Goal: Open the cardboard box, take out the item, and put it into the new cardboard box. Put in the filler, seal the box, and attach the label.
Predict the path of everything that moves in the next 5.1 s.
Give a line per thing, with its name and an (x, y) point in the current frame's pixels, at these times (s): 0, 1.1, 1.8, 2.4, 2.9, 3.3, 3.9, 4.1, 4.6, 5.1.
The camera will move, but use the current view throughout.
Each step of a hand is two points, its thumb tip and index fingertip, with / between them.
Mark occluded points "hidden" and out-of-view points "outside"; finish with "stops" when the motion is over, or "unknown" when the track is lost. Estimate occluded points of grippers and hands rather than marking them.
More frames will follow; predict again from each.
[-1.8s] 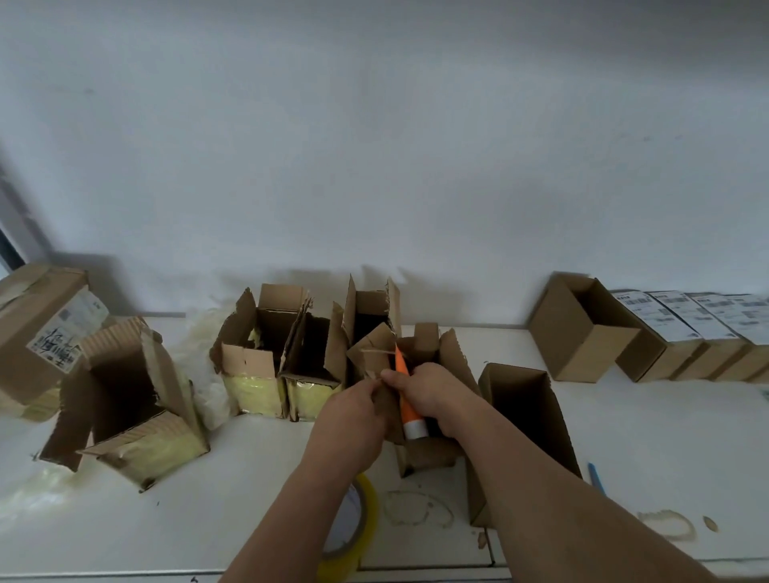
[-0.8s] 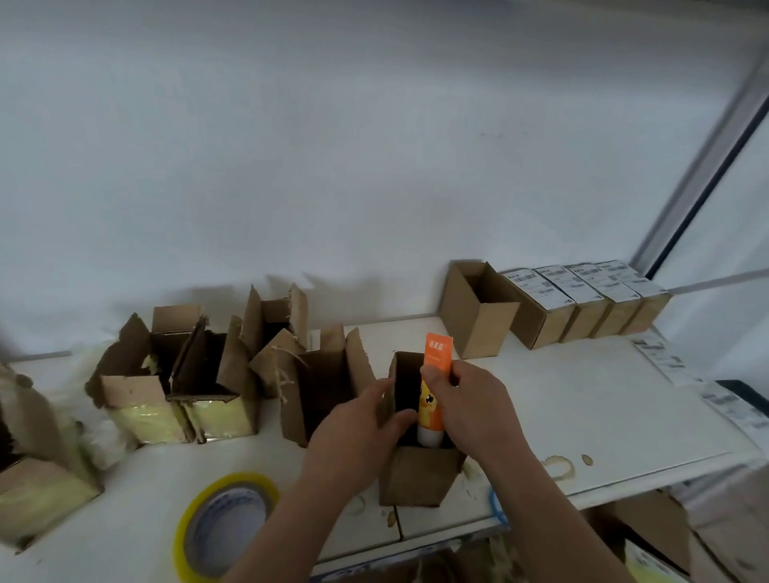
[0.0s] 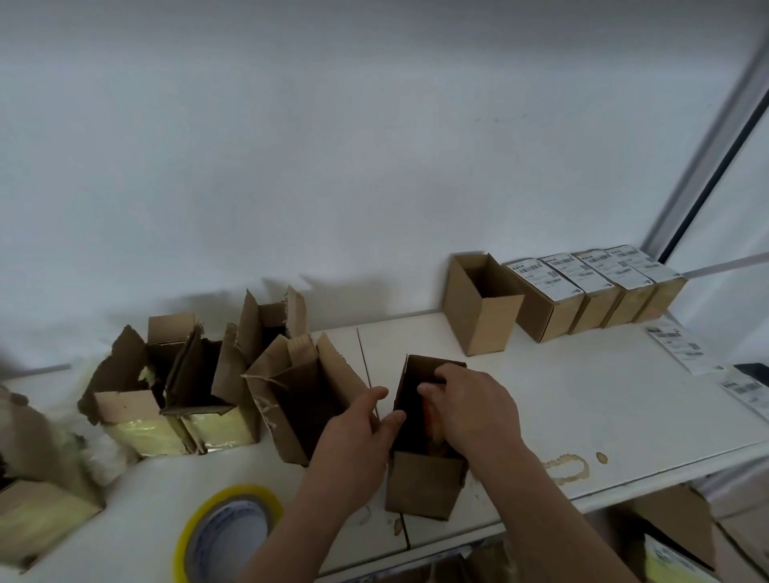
large open box with yellow tape: (36, 475) (36, 475) (65, 492) (38, 504) (5, 503) stops
crumpled white filler wad: (106, 458) (106, 458) (94, 446) (83, 436) (94, 374) (373, 385) (431, 371) (413, 388) (404, 410) (405, 414)
left hand: (399, 404)/(387, 376) (75, 357)/(75, 357) (33, 377)/(10, 411) (13, 391)/(10, 396) (28, 307)/(48, 328) (310, 338)/(321, 354) (421, 399)/(404, 378) (409, 423)/(388, 371) (415, 426)/(399, 372) (416, 425)/(397, 371)
right hand: (423, 375)/(433, 382) (154, 313)/(168, 324) (54, 447)/(83, 425) (86, 454)/(85, 428) (109, 378)/(116, 352) (383, 391)/(376, 362) (452, 373)/(454, 357) (432, 384)/(430, 366) (417, 407)/(407, 395) (403, 397)/(390, 381)

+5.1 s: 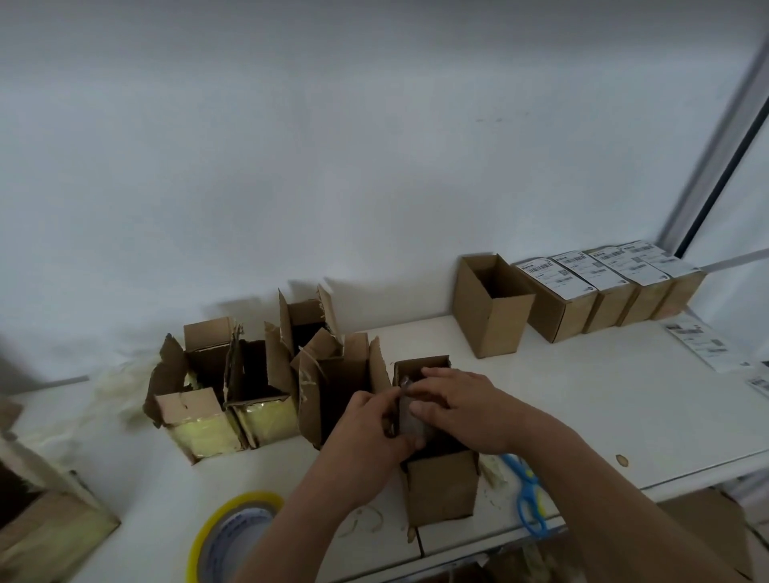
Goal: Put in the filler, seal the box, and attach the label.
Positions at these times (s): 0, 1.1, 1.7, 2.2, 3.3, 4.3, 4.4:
large open box with yellow tape: (46, 507) (46, 507) (46, 507) (46, 507) outside outside outside
twisted white filler strip: hidden hidden hidden hidden hidden (176, 335) (237, 345)
left hand: (425, 428)/(405, 374) (416, 417)/(397, 371) (128, 371)/(131, 368) outside outside (114, 333)/(129, 334) (176, 327)/(193, 327)
right hand: (411, 399)/(398, 384) (422, 378)/(410, 372) (158, 342)/(159, 349) (45, 400)/(59, 391) (94, 416)/(97, 424) (251, 310)/(221, 295) (304, 316)/(277, 311)

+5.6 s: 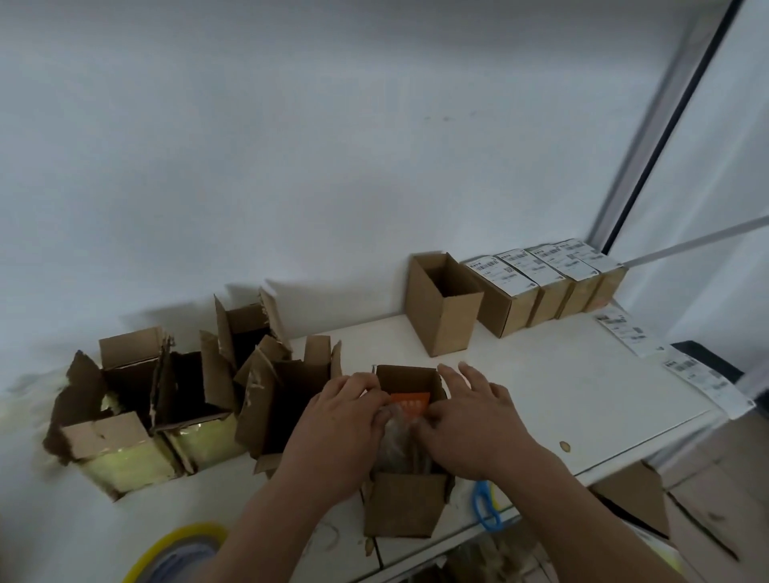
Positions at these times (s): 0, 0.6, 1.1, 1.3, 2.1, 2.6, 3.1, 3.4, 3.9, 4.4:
plain brown shipping box: (407, 466) (407, 466) (407, 466) (407, 466) (425, 456) (409, 461) (407, 462) (408, 466) (405, 465) (402, 464)
opened brown box with wide flaps: (288, 406) (288, 406) (288, 406) (288, 406) (288, 406) (288, 406) (288, 406) (288, 406) (283, 418) (297, 429)
twisted white filler strip: (399, 429) (406, 427) (408, 422) (415, 422) (409, 427) stops
left hand: (387, 402)/(396, 385) (389, 403)/(396, 398) (404, 407)/(403, 400) (403, 418)/(404, 388) (446, 471)/(407, 369) (429, 457)/(401, 370) (432, 462)/(379, 365) (427, 455)/(394, 372) (451, 463)/(397, 380) (387, 396)/(395, 398)
right hand: (404, 411)/(415, 409) (419, 428)/(407, 398) (419, 420)/(413, 406) (419, 394)/(409, 378) (445, 375)/(426, 364) (436, 379)/(417, 375) (435, 375)/(416, 389) (428, 359)/(407, 393) (434, 357)/(418, 361) (441, 375)/(427, 388)

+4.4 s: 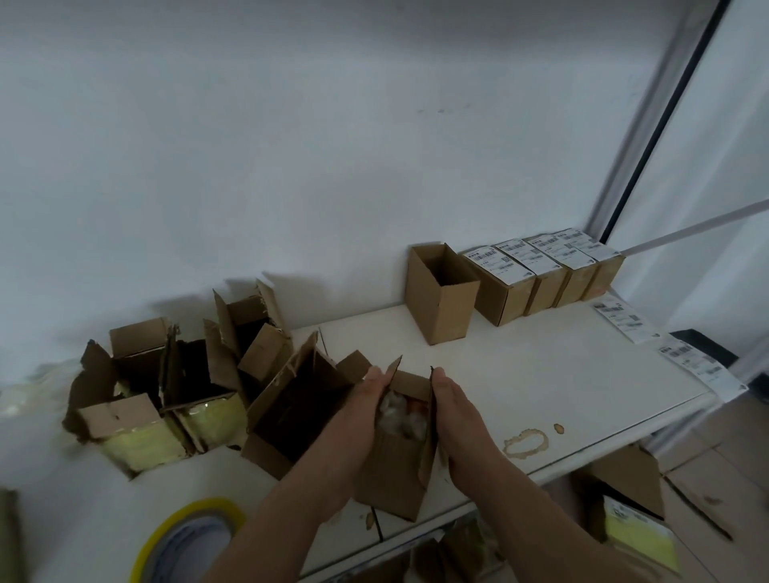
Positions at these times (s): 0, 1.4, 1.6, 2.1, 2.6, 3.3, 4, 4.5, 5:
plain brown shipping box: (400, 445) (385, 428) stops
opened brown box with wide flaps: (300, 411) (271, 436) stops
yellow tape roll: (189, 548) (189, 548) (189, 548) (189, 548) (189, 548) (189, 548) (190, 580) (230, 521) (311, 480)
left hand: (385, 379)/(393, 382) (366, 388)/(370, 377) (366, 389)/(369, 375) (362, 391)/(374, 382) (365, 390)/(370, 384) (276, 473)/(281, 467) outside (232, 578)/outside (262, 455)/(270, 386)
right hand: (436, 359)/(425, 374) (391, 377)/(405, 361) (390, 383)/(400, 360) (389, 397)/(383, 389) (391, 392)/(391, 367) (384, 385)/(381, 372) (281, 528)/(277, 503) (263, 513)/(258, 528) (334, 506)/(314, 472)

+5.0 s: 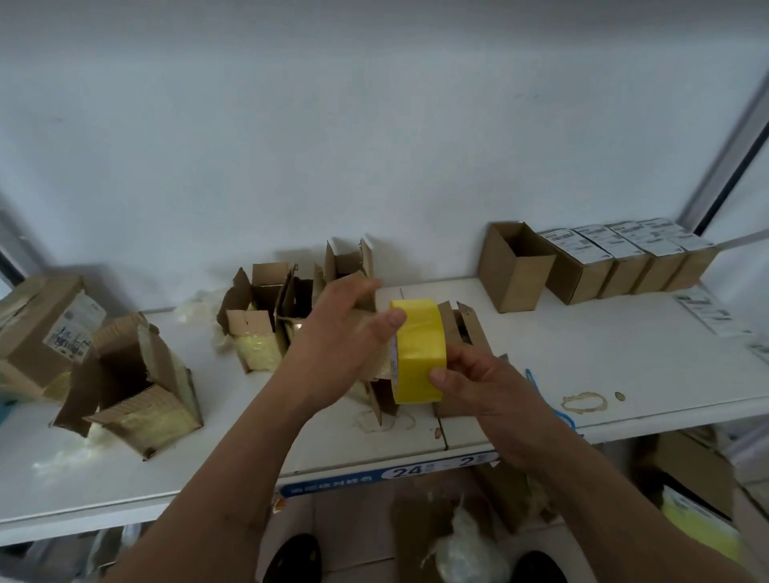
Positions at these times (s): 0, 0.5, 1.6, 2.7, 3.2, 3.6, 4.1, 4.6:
yellow tape roll: (417, 351) (464, 344) (479, 368) (479, 350) (475, 349) (476, 348) (491, 406) (485, 434)
left hand: (399, 312)/(394, 286) (468, 319)/(473, 304) (447, 282)/(450, 290) (434, 306)/(438, 304) (441, 310)/(432, 315) unknown
right hand: (433, 368)/(416, 353) (478, 358)/(470, 344) (473, 316)/(476, 336) (471, 294)/(477, 318) (468, 292)/(475, 317) (481, 300)/(485, 316) (480, 345)/(481, 370) (472, 377)/(472, 401)

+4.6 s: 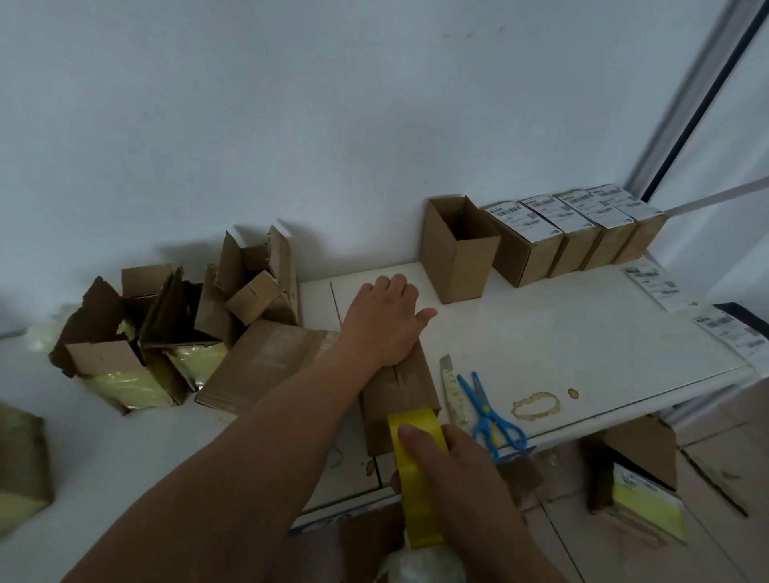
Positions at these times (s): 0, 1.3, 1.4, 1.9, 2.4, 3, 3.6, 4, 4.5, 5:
yellow tape roll: (421, 478) (398, 479) (397, 467) (398, 449) (396, 446) (396, 444) (401, 447) (401, 445) (399, 448) (388, 455)
tape-wrapped knife blade: (453, 392) (453, 392) (453, 392) (453, 392) (453, 392) (440, 381) (459, 388) (428, 386) (456, 387) hidden
left hand: (427, 307)/(407, 299) (423, 393)/(397, 320) (425, 383)/(399, 314) (431, 367)/(399, 304) (391, 372)/(363, 375) (393, 377)/(391, 385) (387, 385)/(390, 386) (386, 385)/(391, 388) (393, 388)/(398, 389) (388, 384)/(388, 387)
right hand: (399, 415)/(402, 443) (382, 434)/(384, 451) (379, 424)/(381, 439) (378, 405)/(384, 420) (437, 393)/(434, 404) (437, 388)/(453, 379) (462, 375)/(448, 372) (430, 375)/(419, 372) (458, 382)/(461, 374) (389, 368)/(388, 340)

